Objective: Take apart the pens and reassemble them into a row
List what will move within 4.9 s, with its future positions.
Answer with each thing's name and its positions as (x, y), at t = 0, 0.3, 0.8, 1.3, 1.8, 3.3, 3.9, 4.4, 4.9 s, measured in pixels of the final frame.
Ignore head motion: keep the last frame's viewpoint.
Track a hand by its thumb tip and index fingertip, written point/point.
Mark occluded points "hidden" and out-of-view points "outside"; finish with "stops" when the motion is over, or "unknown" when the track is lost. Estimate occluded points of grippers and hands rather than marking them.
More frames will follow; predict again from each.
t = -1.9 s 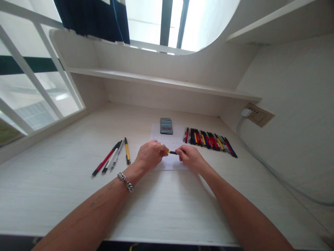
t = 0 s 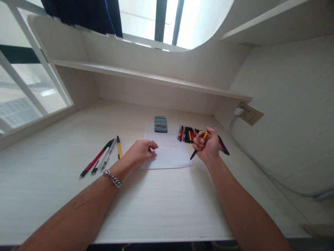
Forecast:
yellow pen with black grip: (200, 144) (196, 145) (187, 142) (188, 144) (188, 143) (172, 147) (167, 147) (214, 127) (227, 145)
left hand: (155, 154)/(158, 149) (157, 157)/(159, 151) (159, 159)/(162, 155) (159, 160)/(162, 156) (160, 160)/(162, 155) (161, 151)/(162, 152) (156, 144)/(156, 143) (158, 150)/(158, 149) (159, 151)/(159, 151)
right hand: (209, 126)/(202, 135) (197, 128)/(192, 135) (182, 136)/(181, 141) (176, 146)/(177, 146) (179, 146)/(178, 147) (188, 132)/(181, 137) (177, 151)/(173, 150) (219, 135)/(217, 133) (231, 149)/(230, 149)

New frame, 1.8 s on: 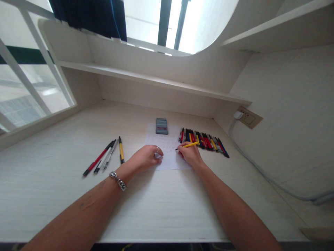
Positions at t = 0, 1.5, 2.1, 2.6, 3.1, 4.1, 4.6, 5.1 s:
yellow pen with black grip: (189, 145) (173, 148) (168, 148) (214, 129) (227, 148) stops
red pen barrel: (97, 160) (97, 160) (97, 160) (97, 160) (97, 160) (97, 160) (96, 160) (90, 153)
left hand: (161, 161)/(163, 156) (162, 152)/(163, 153) (158, 145)/(157, 145) (159, 152)/(159, 150) (160, 152)/(160, 152) (144, 143)/(145, 143) (97, 158)/(97, 160) (88, 157)/(87, 159)
right hand: (179, 148)/(178, 149) (189, 134)/(182, 139) (177, 153)/(174, 151) (219, 137)/(217, 135) (231, 152)/(230, 152) (185, 149)/(182, 148) (171, 156)/(168, 157) (172, 157)/(169, 157)

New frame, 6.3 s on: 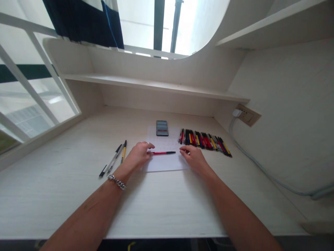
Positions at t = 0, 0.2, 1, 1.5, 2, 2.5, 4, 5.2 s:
left hand: (153, 152)/(155, 149) (154, 154)/(155, 150) (162, 153)/(163, 153) (163, 154)/(164, 155) (163, 153)/(165, 154) (163, 155)/(164, 156) (161, 155)/(163, 154) (160, 152)/(161, 149)
right hand: (182, 151)/(179, 150) (177, 153)/(175, 150) (171, 150)/(170, 157) (171, 154)/(169, 153) (171, 153)/(171, 151) (171, 154)/(171, 150) (176, 151)/(175, 149) (177, 150)/(177, 150)

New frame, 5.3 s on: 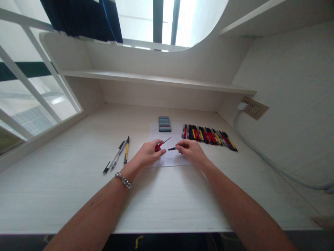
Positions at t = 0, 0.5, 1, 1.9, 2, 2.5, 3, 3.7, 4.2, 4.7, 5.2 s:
black rubber grip sleeve: (172, 149) (170, 150) (170, 149) (170, 148) (170, 147) (170, 147) (171, 148) (170, 148) (169, 148) (162, 145) (165, 146)
thin ink refill: (168, 139) (171, 142) (171, 142) (173, 142) (173, 142) (171, 140) (173, 142) (170, 139) (168, 139) (161, 135) (166, 137)
left hand: (166, 150)/(165, 144) (169, 151)/(167, 154) (169, 149)/(168, 153) (172, 151)/(170, 153) (171, 150)/(170, 152) (169, 148)/(168, 151) (172, 150)/(170, 152) (169, 149)/(168, 153) (169, 148)/(167, 154) (165, 146)/(162, 152) (166, 147)/(166, 147)
right hand: (176, 147)/(176, 148) (171, 146)/(172, 155) (171, 148)/(171, 154) (172, 144)/(173, 154) (171, 145)/(173, 154) (172, 147)/(171, 153) (172, 147)/(174, 156) (174, 149)/(170, 149) (174, 149)/(171, 147) (182, 143)/(180, 142) (181, 144)/(179, 138)

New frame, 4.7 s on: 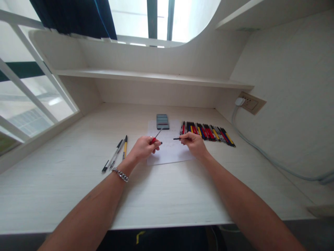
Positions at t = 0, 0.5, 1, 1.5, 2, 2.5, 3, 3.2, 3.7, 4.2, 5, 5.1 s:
black pen tip section: (177, 139) (176, 138) (169, 130) (166, 132) stops
black rubber grip sleeve: (160, 143) (163, 143) (163, 142) (161, 141) (163, 139) (166, 136) stops
thin ink refill: (159, 132) (164, 134) (162, 133) (160, 131) (161, 131) (161, 134) (164, 135) (165, 141) (163, 140) (165, 141) (172, 137) (176, 136)
left hand: (163, 143)/(160, 150) (164, 145)/(165, 145) (162, 144)/(163, 143) (160, 142)/(160, 142) (162, 141)/(161, 141) (161, 139)/(159, 143) (163, 141)/(163, 139) (166, 143)/(166, 145) (161, 143)/(161, 147) (161, 143)/(162, 146) (160, 143)/(162, 145) (159, 142)/(161, 142)
right hand: (180, 140)/(178, 139) (179, 140)/(177, 135) (171, 131)/(167, 130) (167, 132)/(165, 129) (166, 140)/(163, 139) (170, 136)/(168, 135) (170, 131)/(168, 130) (169, 136)/(166, 138) (175, 137)/(173, 136) (170, 140)/(168, 139) (179, 136)/(177, 136) (181, 136)/(179, 136)

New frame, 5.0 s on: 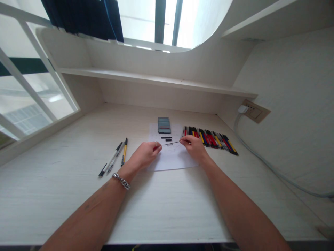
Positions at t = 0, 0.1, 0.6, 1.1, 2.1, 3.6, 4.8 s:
red pen barrel: (156, 148) (156, 147) (158, 146) (166, 151) (162, 148) (169, 153) (169, 152)
left hand: (162, 147)/(163, 150) (160, 146)/(162, 146) (160, 146)/(161, 146) (167, 151)/(169, 152) (158, 150)/(164, 148) (160, 156)/(164, 152) (160, 146)/(163, 144)
right hand: (181, 141)/(179, 141) (183, 141)/(181, 141) (179, 142)/(177, 142) (168, 144)/(165, 151) (172, 150)/(166, 146) (177, 154)/(175, 152) (178, 151)/(174, 150)

